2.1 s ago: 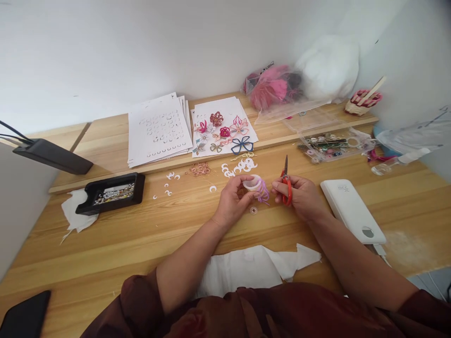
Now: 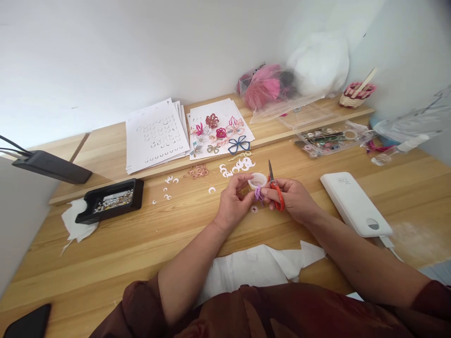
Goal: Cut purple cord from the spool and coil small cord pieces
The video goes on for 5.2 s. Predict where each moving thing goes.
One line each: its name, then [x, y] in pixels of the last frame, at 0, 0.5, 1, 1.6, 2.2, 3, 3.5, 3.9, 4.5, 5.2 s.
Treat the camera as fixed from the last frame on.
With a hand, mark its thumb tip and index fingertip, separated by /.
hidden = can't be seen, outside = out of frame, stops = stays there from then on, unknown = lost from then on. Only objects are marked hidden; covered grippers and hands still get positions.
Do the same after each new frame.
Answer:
red-handled scissors: [274, 187] [272, 188] [273, 187] [277, 183] [275, 182] [293, 177] [267, 207] [282, 186] [270, 204] [283, 186]
white spool: [257, 182] [256, 185] [255, 185] [255, 186] [277, 177] stops
purple cord: [259, 193] [256, 196] [257, 197] [254, 199] [270, 194] [270, 194] hidden hidden hidden hidden
left hand: [256, 192]/[253, 180] [251, 179]/[245, 170] [243, 174]/[236, 179] [238, 172]/[233, 177] [247, 176]/[242, 181] [248, 195]/[238, 191] [255, 207]/[245, 198] [254, 208]/[245, 201] [253, 207]/[243, 200] [230, 195]/[223, 194]
right hand: [258, 192]/[264, 193] [258, 197]/[263, 197] [257, 196]/[264, 195] [259, 188]/[267, 188] [267, 186]/[272, 175] [279, 179]/[285, 173] [250, 215]/[256, 208] [262, 195]/[270, 190] [255, 209]/[258, 204] [262, 196]/[271, 192]

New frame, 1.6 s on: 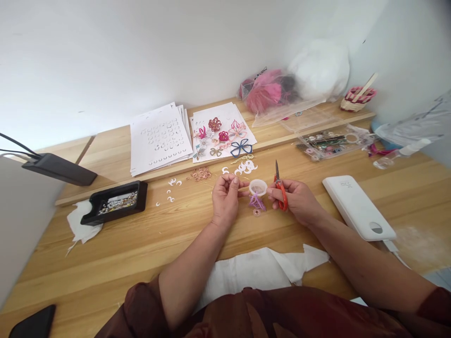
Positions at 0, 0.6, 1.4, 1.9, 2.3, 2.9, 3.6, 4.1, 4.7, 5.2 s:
red-handled scissors: [279, 186] [277, 185] [295, 180] [270, 210] [285, 189] [273, 207] [286, 189] [277, 196] [278, 194] [275, 197]
white spool: [258, 189] [280, 180] stops
purple cord: [257, 202] [273, 197] [273, 197] hidden hidden hidden hidden hidden hidden hidden
left hand: [241, 175]/[235, 179] [250, 179]/[244, 184] [251, 198]/[241, 194] [258, 210]/[248, 201] [257, 211]/[248, 204] [256, 210]/[245, 203] [233, 198]/[226, 197] [242, 200]/[241, 197] [224, 193]/[231, 201] [217, 217]/[235, 205]
right hand: [262, 192]/[269, 191] [269, 189]/[274, 178] [282, 183]/[287, 176] [253, 218]/[259, 211] [265, 198]/[273, 193] [258, 212]/[260, 207] [265, 199]/[274, 195] [261, 211]/[268, 202] [262, 206]/[269, 200] [259, 209]/[267, 199]

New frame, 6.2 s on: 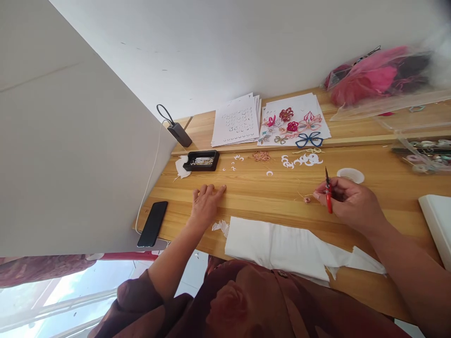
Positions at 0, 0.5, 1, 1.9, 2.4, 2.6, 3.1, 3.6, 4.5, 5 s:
red-handled scissors: [328, 192] [328, 192] [329, 192] [333, 188] [334, 188] [332, 189] [335, 189] [340, 188] [337, 191] [342, 186]
left hand: [211, 199]/[224, 188] [199, 212]/[209, 200] [167, 265]/[170, 269] [170, 232]/[186, 212] [169, 242]/[186, 225] [178, 233]/[194, 213] [226, 215]/[230, 215] [310, 175]/[304, 169] [325, 194]/[317, 195] [324, 195]/[313, 198]
right hand: [309, 195]/[319, 191] [311, 195]/[319, 192] [312, 195]/[317, 191] [317, 196]/[321, 190] [317, 197]/[320, 190] [317, 197]/[321, 190] [316, 193]/[324, 191] [322, 190]/[329, 189] [317, 196]/[325, 193] [319, 191]/[328, 188]

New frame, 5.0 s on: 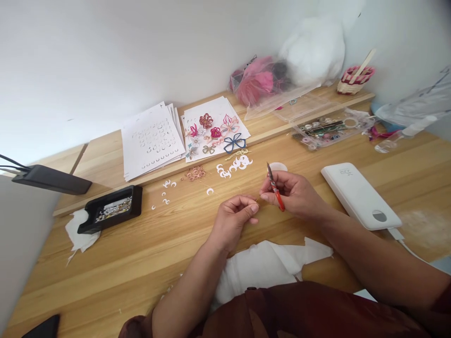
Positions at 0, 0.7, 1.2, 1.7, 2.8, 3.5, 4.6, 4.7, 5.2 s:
red-handled scissors: [275, 188] [268, 197] [273, 189] [273, 185] [271, 188] [273, 188] [273, 188] [275, 187] [270, 189]
left hand: [264, 205]/[256, 209] [251, 196]/[247, 203] [250, 196]/[248, 202] [253, 195]/[253, 201] [252, 197]/[251, 193] [241, 194]/[239, 188] [252, 201]/[249, 192] [250, 200]/[246, 190] [244, 198]/[241, 191]
right hand: [259, 201]/[265, 193] [254, 210]/[261, 200] [255, 205]/[264, 197] [256, 198]/[265, 191] [254, 201]/[265, 192] [253, 197]/[264, 192] [253, 197]/[265, 194] [254, 195]/[266, 192] [252, 198]/[262, 194]

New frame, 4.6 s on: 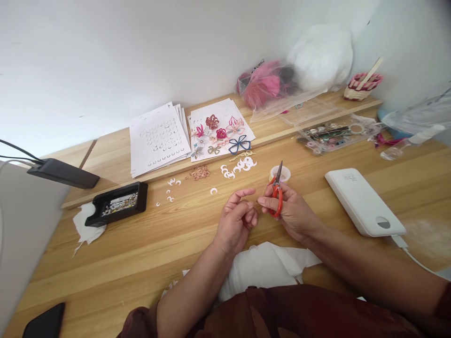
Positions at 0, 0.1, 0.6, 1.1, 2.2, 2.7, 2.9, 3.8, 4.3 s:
red-handled scissors: [277, 191] [279, 189] [273, 191] [274, 189] [280, 184] [277, 210] stops
left hand: [256, 202]/[253, 193] [253, 201]/[250, 192] [247, 199]/[244, 191] [253, 201]/[252, 193] [258, 197]/[253, 206] [251, 194]/[246, 201] [254, 196]/[249, 203] [255, 197]/[249, 204] [246, 189]/[251, 187]
right hand: [257, 198]/[268, 196] [258, 196]/[270, 194] [255, 199]/[265, 196] [255, 199]/[268, 195] [260, 194]/[269, 192] [257, 218]/[277, 221] [256, 216]/[275, 219] [256, 216]/[273, 219] [262, 206]/[272, 225]

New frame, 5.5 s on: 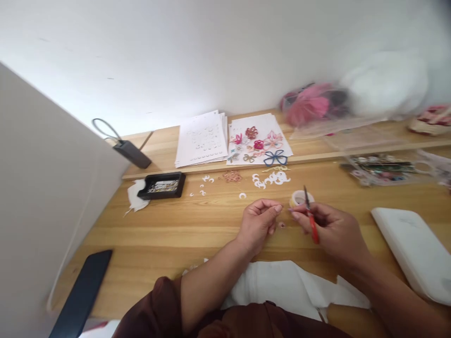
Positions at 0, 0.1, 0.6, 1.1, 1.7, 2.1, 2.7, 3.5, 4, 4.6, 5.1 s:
left hand: [285, 206]/[278, 209] [282, 202]/[277, 206] [182, 198]/[186, 197] [162, 203]/[163, 197] [194, 200]/[197, 200] [171, 202]/[171, 199] [169, 198]/[169, 198] [167, 196]/[166, 196] [169, 201]/[170, 199] [171, 200]/[169, 197] [170, 209]/[169, 202]

